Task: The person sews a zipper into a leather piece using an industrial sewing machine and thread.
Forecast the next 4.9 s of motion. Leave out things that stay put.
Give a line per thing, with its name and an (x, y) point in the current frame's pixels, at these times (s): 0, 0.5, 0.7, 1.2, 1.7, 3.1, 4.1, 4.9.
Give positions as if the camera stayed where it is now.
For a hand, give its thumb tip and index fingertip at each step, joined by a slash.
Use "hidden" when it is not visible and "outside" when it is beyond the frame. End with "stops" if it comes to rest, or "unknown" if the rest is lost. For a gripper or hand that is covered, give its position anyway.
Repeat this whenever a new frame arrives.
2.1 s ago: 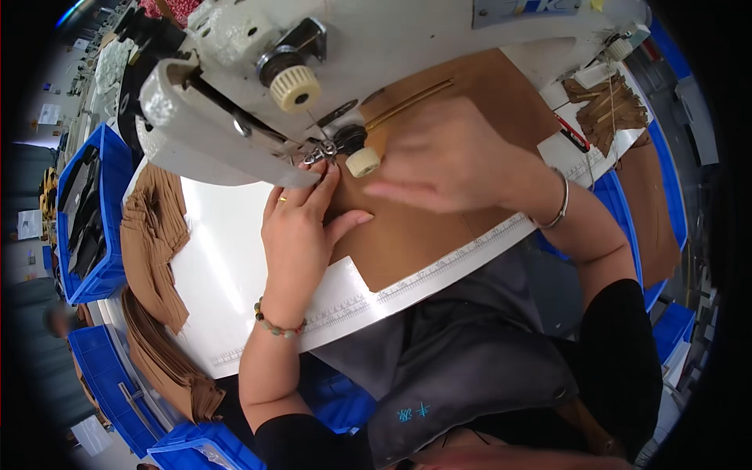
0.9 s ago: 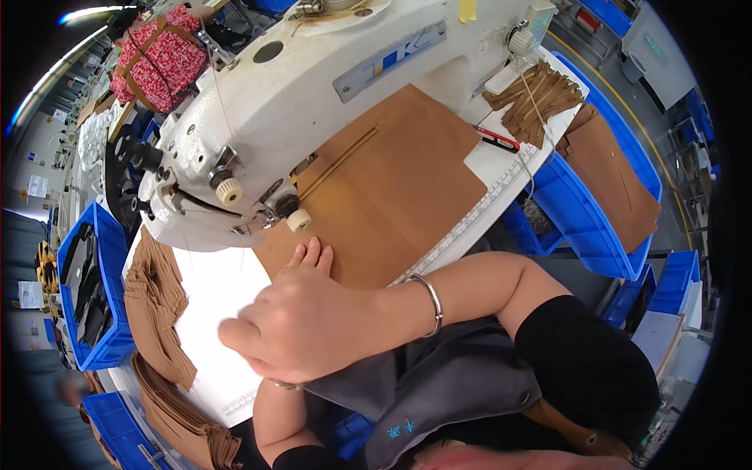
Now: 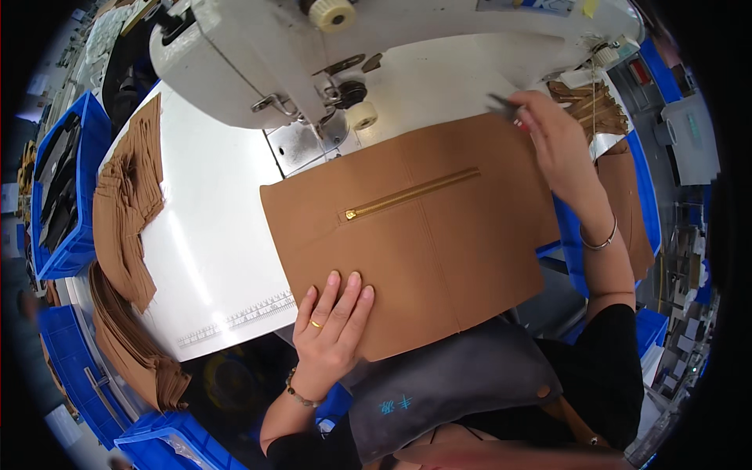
brown leather panel with sewn zipper: (411, 235) (410, 246) (415, 244) (416, 245) (431, 266) (618, 199) hidden hidden
red and black thread snips: (508, 108) (346, 191) (363, 137) (463, 89) (512, 91) stops
brown zipper with gold teeth: hidden hidden hidden hidden hidden hidden (588, 157) (374, 185)
left hand: (356, 313)/(367, 288) (362, 309)/(373, 290) (362, 317)/(374, 299) (366, 320)/(376, 304) (361, 319)/(377, 307) outside/(290, 453) (281, 226)/(274, 204) (297, 167)/(291, 136)
right hand: (524, 113)/(519, 95) (368, 197)/(369, 187) (378, 145)/(382, 134) (455, 99)/(465, 86) (478, 243)/(512, 214) (608, 108)/(606, 104) (580, 119)/(595, 109) (365, 149)/(352, 137)

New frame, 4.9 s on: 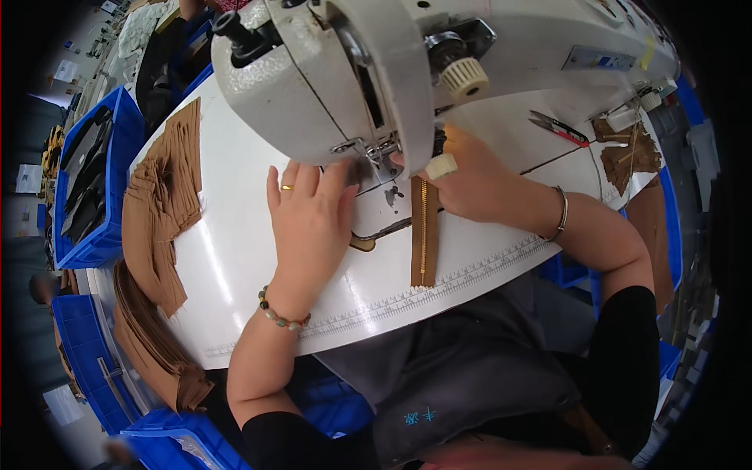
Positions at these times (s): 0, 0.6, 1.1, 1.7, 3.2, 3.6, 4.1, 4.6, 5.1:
brown zipper with gold teeth: (424, 217) (404, 190) (393, 192) (444, 279) (433, 264) (433, 264) (433, 262) (433, 262) (440, 287)
brown fabric lining piece: hidden hidden hidden hidden (152, 223) (143, 231) (140, 238) (141, 241) (168, 244)
left hand: (347, 192)/(343, 160) (358, 187)/(354, 153) (351, 192)/(359, 154) (344, 179)/(353, 152) (165, 230)/(165, 237) (156, 244)/(154, 259) (146, 252)/(145, 253) (146, 265)/(145, 251) (163, 271)/(172, 256)
right hand: (418, 180)/(406, 167) (412, 168)/(412, 156) (419, 166)/(414, 157) (419, 267)/(438, 247) (416, 294)/(410, 277) (416, 294)/(410, 278) (418, 295)/(412, 278) (417, 294)/(411, 278) (414, 285)/(408, 268)

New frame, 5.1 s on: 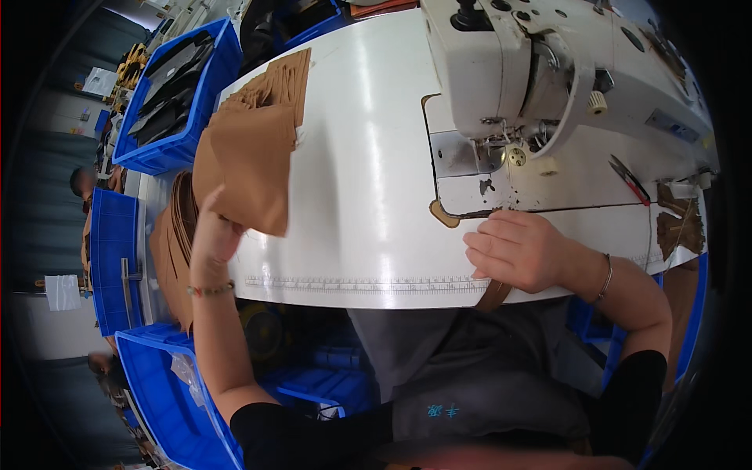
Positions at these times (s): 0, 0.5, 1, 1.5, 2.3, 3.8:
brown zipper with gold teeth: (498, 282) (518, 263) (512, 244) (510, 246) (504, 243) (524, 301)
brown fabric lining piece: (249, 167) (451, 255) (493, 258) (504, 268) (505, 263) (506, 221)
left hand: (235, 190)/(249, 179) (411, 254)/(404, 236) (444, 218)/(440, 208) (451, 220)/(473, 184) (464, 215)/(475, 176) (462, 248)/(472, 218)
right hand: (476, 274)/(478, 255) (500, 242)/(490, 218) (501, 215)/(487, 198) (500, 211)/(495, 199) (502, 201)/(503, 192) (500, 327)/(490, 296)

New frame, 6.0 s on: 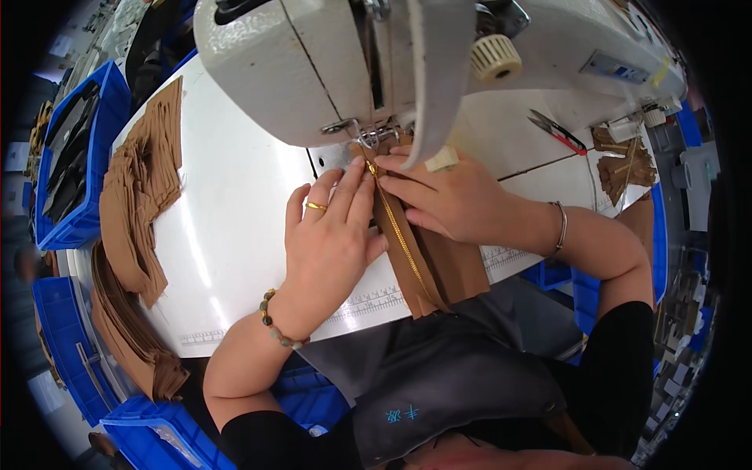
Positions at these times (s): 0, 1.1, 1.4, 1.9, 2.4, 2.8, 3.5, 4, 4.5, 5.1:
brown zipper with gold teeth: (397, 233) (402, 224) (402, 224) (398, 223) (395, 220) (398, 220) (395, 218) (403, 220) stops
brown fabric lining piece: (447, 253) (450, 249) (452, 253) (436, 212) (434, 211) (438, 212) (451, 248) (447, 242) (447, 238) (445, 237)
brown leather panel with slot: hidden hidden hidden hidden hidden hidden hidden hidden (113, 343) (111, 325)
left hand: (378, 229)/(367, 174) (382, 220)/(371, 161) (381, 224)/(372, 165) (378, 249)/(400, 215) (393, 272)/(401, 233) (396, 275)/(403, 236) (403, 287)/(416, 260) (428, 324)/(428, 295) (105, 300)/(107, 306) (98, 321)/(95, 315)
right hand: (413, 217)/(381, 180) (412, 212)/(395, 177) (414, 211)/(401, 179) (437, 316)/(434, 295) (433, 321)/(426, 298) (438, 328)/(434, 303) (401, 235)/(380, 179) (413, 246)/(381, 185) (418, 238)/(388, 175) (410, 234)/(388, 177)

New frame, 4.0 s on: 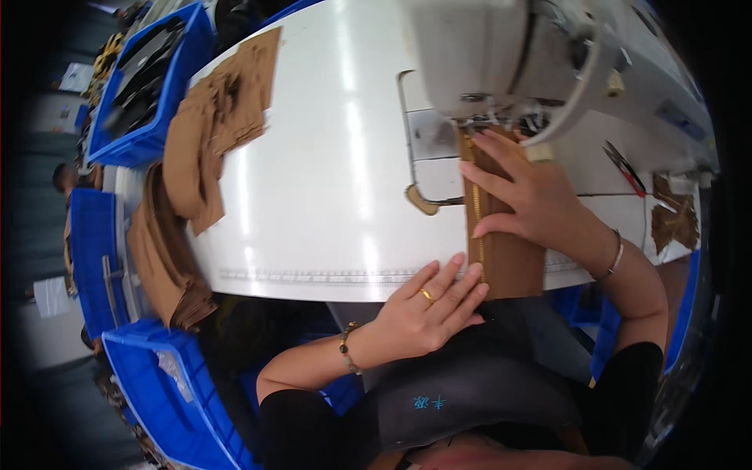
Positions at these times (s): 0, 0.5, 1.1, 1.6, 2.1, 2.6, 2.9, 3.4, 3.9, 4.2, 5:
brown zipper with gold teeth: (477, 209) (481, 205) (479, 205) (472, 213) (467, 237) (469, 244) (473, 250) (472, 249) (469, 222) (466, 206) (463, 201)
brown fabric lining piece: (511, 241) (511, 237) (509, 235) (508, 250) (523, 273) (529, 273) stops
brown leather panel with slot: hidden (146, 261) (147, 245) (325, 243) (442, 255) (441, 270) (446, 274) (444, 273) (444, 251) (446, 223) (446, 219)
left hand: (471, 315)/(481, 286) (151, 219)/(150, 225) (136, 238)/(133, 232) (350, 302)/(366, 240) (469, 292)/(498, 227) (450, 210)/(457, 158) (448, 198)/(461, 151) (443, 187)/(457, 149) (442, 153)/(445, 120) (431, 130)/(427, 122) (442, 185)/(450, 144)
right hand: (479, 237)/(466, 171) (484, 231)/(473, 164) (479, 224)/(471, 166) (473, 217)/(462, 167) (485, 202)/(472, 169) (494, 210)/(479, 176) (487, 214)/(473, 176) (482, 211)/(474, 176) (483, 212)/(476, 178) (490, 214)/(470, 173) (496, 213)/(481, 178)

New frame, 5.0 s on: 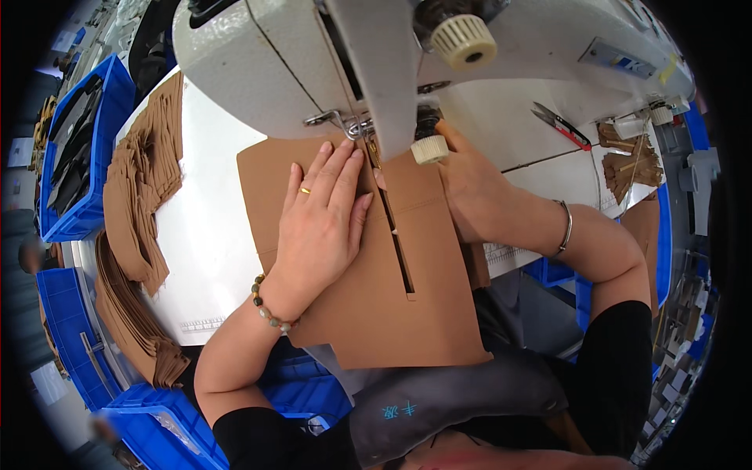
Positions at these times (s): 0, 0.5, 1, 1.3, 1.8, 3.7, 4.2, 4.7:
brown zipper with gold teeth: (387, 206) (389, 208) (389, 208) (389, 209) (389, 211) (400, 214) stops
brown fabric lining piece: (478, 266) (478, 266) (478, 267) (479, 267) (478, 267) (476, 226) stops
left hand: (359, 196)/(357, 151) (360, 196)/(363, 158) (360, 194)/(363, 153) (359, 193)/(364, 153) (355, 192)/(365, 155) (388, 211)/(367, 153) stops
right hand: (425, 209)/(399, 178) (422, 208)/(393, 177) (417, 213)/(383, 173) (418, 212)/(385, 173) (423, 209)/(395, 179) unknown

